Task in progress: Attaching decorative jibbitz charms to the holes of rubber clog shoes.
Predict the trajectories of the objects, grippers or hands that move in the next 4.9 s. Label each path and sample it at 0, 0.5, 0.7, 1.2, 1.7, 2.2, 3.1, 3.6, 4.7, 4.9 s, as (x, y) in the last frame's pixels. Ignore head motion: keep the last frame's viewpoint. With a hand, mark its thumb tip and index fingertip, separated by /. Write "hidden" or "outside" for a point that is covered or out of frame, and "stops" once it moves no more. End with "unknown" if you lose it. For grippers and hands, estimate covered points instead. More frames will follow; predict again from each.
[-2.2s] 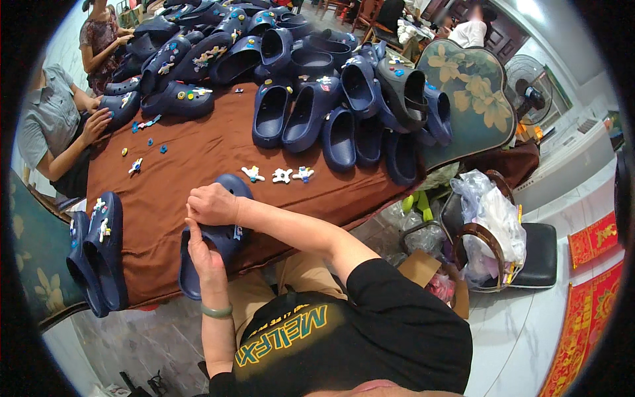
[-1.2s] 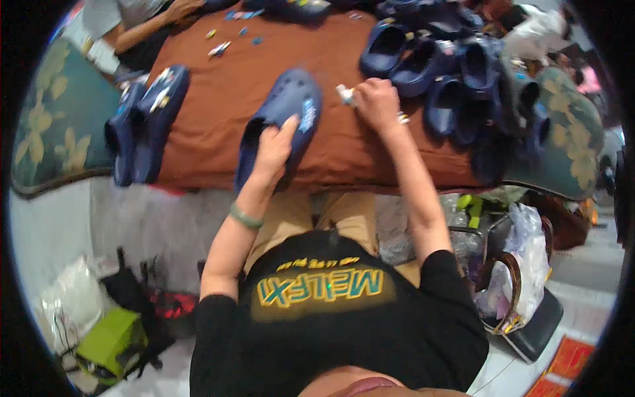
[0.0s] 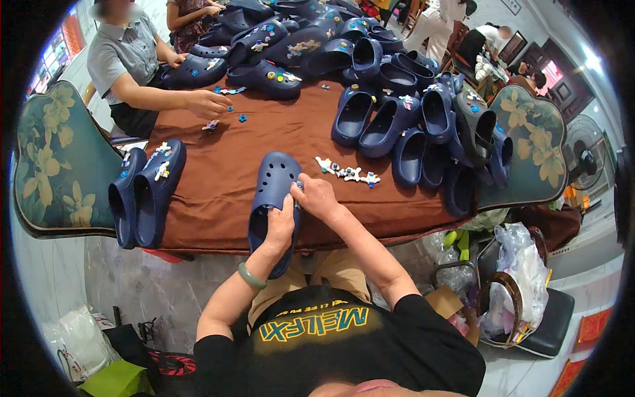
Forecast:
navy rubber clog: (275, 203) (279, 208) (282, 205) (274, 213) (269, 209) (263, 210) (271, 212) (274, 210) (274, 208) (266, 206)
blue Alice banner charm: (299, 186) (301, 204) (321, 204) (338, 196) (338, 196) (338, 196) (338, 196) (338, 196) (340, 195) (324, 198)
white rabbit charm: (325, 165) (325, 165) (325, 165) (325, 165) (321, 160) (276, 173) (294, 173) stops
left hand: (289, 196)/(291, 187) (295, 199)/(296, 189) (298, 196)/(301, 191) (289, 211)/(291, 202) (278, 194)/(280, 185) (280, 196)/(284, 186) (284, 203)/(285, 194) (274, 194)/(292, 185) (272, 182)/(288, 184) (277, 199)/(289, 200)
right hand: (291, 185)/(302, 186) (301, 184)/(306, 198) (323, 190)/(328, 202) (358, 167)/(361, 168) (321, 165)/(328, 158) (292, 181)/(289, 166) (299, 181)/(288, 160) (303, 181)/(293, 160) (339, 195)/(344, 189) (328, 199)/(328, 196)

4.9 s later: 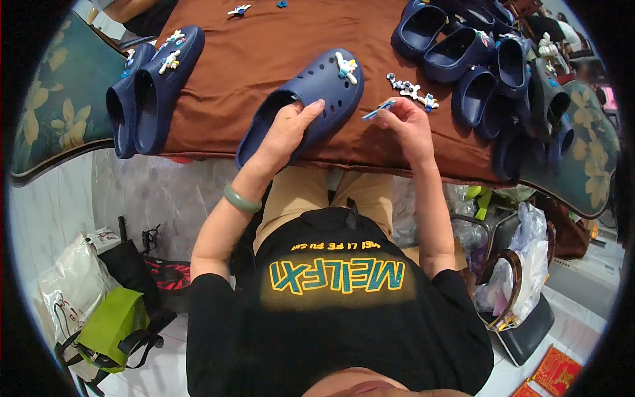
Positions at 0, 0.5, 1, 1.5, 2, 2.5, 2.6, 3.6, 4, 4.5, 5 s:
blue Alice banner charm: (378, 109) (336, 112) (334, 112) (334, 106) (331, 110) (320, 113) (321, 114) (338, 127) stops
small pale heart charm: hidden hidden hidden hidden hidden hidden hidden hidden hidden (390, 78) (351, 81)
left hand: (320, 97)/(332, 102) (322, 105)/(330, 111) (332, 121)/(330, 110) (331, 114)/(330, 110) (328, 116)/(328, 109) (329, 114)/(328, 108) (329, 110)/(331, 101) (335, 110)/(338, 96) stops
right hand: (380, 111)/(380, 107) (337, 112)/(340, 108) (332, 114)/(344, 113) (330, 110)/(348, 109) (340, 114)/(342, 110) (333, 110)/(332, 111) (335, 110)/(333, 109) (394, 88)/(398, 77) (398, 89)/(400, 80) (393, 80)/(393, 74) (360, 79)/(357, 73)

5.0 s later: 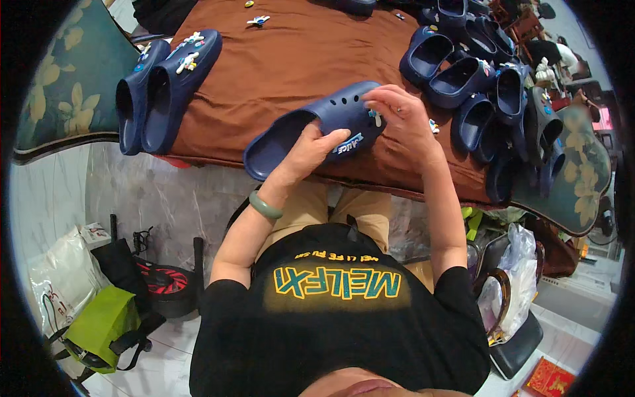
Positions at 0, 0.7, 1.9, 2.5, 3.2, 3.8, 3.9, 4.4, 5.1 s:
navy rubber clog: (317, 127) (307, 135) (321, 127) (323, 131) (324, 130) (317, 131) (315, 132) (312, 133) (321, 129)
small pale heart charm: (365, 102) (334, 100) (333, 98) (335, 108) (331, 103) stops
small light blue charm: hidden hidden hidden hidden (404, 109) (383, 92) (358, 100) stops
left hand: (348, 129)/(352, 114) (350, 130)/(356, 120) (347, 131)/(350, 118) (351, 141)/(350, 131) (345, 134)/(348, 125) (344, 134)/(348, 122) (345, 134)/(349, 122) (344, 136)/(349, 127) (345, 129)/(350, 121)
right hand: (373, 101)/(371, 96) (348, 103)/(342, 97) (365, 94)/(362, 86) (338, 112)/(328, 102) (395, 91)/(395, 85) (389, 99)/(390, 90) (369, 105)/(369, 93) (369, 118)/(359, 98) (425, 105)/(425, 102)

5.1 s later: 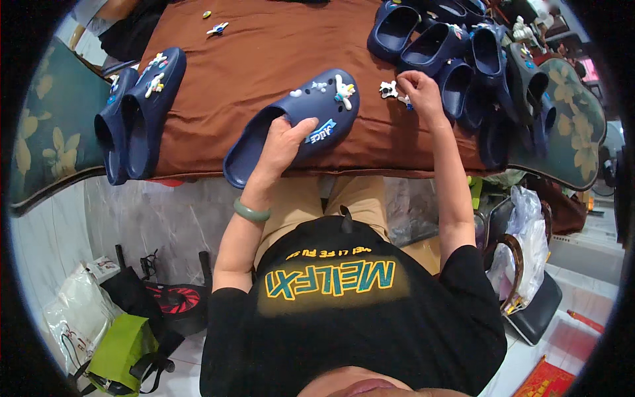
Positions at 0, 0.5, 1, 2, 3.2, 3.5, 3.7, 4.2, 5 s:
navy rubber clog: (293, 123) (295, 121) (294, 121) (300, 123) (429, 50) (477, 32) (469, 24) (477, 35) (477, 35)
navy rubber clog: (152, 109) (152, 109) (152, 109) (152, 109) (152, 109) (152, 109) (152, 109) (152, 109) (238, 112)
small dark charm: (386, 91) (387, 94) (349, 114) (335, 119) hidden hidden hidden hidden hidden
left hand: (316, 118)/(321, 110) (312, 118)/(316, 107) (314, 118)/(315, 109) (315, 130)/(318, 120) (430, 131)/(435, 102) (372, 134)/(367, 105) (340, 133)/(327, 104) (340, 133)/(328, 109) (252, 127)/(239, 132)
right hand: (399, 79)/(399, 76) (386, 98)/(387, 87) (351, 119)/(354, 108) (337, 113)/(356, 81) (426, 106)/(452, 82) (491, 44)/(490, 37) (484, 35)/(485, 32) (362, 88)/(364, 82) (340, 98)/(346, 99)

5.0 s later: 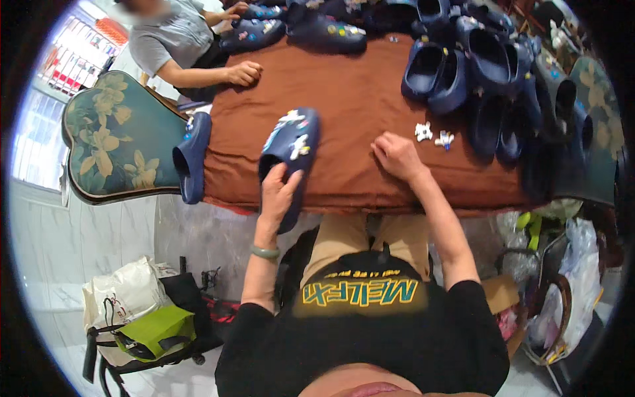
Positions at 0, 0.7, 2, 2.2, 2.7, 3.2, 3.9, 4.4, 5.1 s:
navy rubber clog: (290, 161) (336, 161) (341, 165) (342, 162) (342, 166) (345, 165) stops
blue Alice banner charm: (272, 137) (272, 137) hidden hidden hidden hidden (373, 130) (379, 123) hidden
white rabbit charm: (292, 118) (292, 118) (345, 128) (355, 130) (357, 117) (377, 106) hidden hidden hidden
small round pink and blue charm: (302, 126) (302, 126) (302, 126) (302, 126) (302, 126) (302, 126) (302, 126) (302, 126) (387, 134)
left hand: (300, 173)/(290, 177) (340, 160)/(347, 155) (358, 156)/(363, 151) (358, 156)/(364, 150) (355, 157)/(360, 152) (354, 156)/(361, 152) (362, 157)/(371, 147) (359, 154)/(365, 153) (361, 147)/(373, 147)
right hand: (376, 146)/(382, 146) (390, 129)/(388, 121) (342, 134)/(345, 130) (343, 134)/(349, 128) (348, 122)/(353, 120) (358, 105)/(367, 113) (378, 128)/(373, 119) (378, 117)/(378, 118) (390, 130)/(388, 127)

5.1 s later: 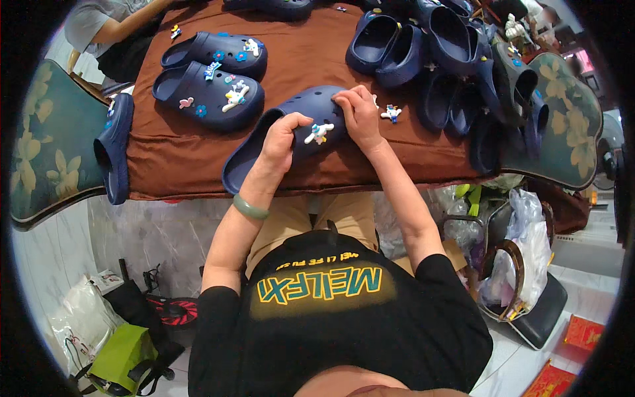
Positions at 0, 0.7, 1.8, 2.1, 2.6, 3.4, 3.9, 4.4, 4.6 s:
navy rubber clog: (288, 135) (289, 136) (300, 143) (286, 128) (297, 142) (291, 146) (282, 150) stops
blue Alice banner charm: hidden hidden hidden (355, 103) (355, 103) (344, 97) (288, 105) (280, 116) (281, 120)
white, blue and yellow character charm: (319, 133) (319, 133) (344, 131) (359, 153) hidden hidden hidden hidden hidden
left hand: (307, 119)/(319, 119) (305, 111)/(314, 119) (339, 165)/(337, 130) (296, 128)/(297, 113) (307, 154)/(313, 127) stops
right hand: (339, 100)/(336, 98) (328, 128)/(328, 110) (349, 133)/(350, 126) (364, 152)/(367, 148) (362, 115)/(360, 100) (364, 107)/(357, 95) (326, 104)/(319, 92) (331, 114)/(309, 110) (328, 115)/(309, 114)

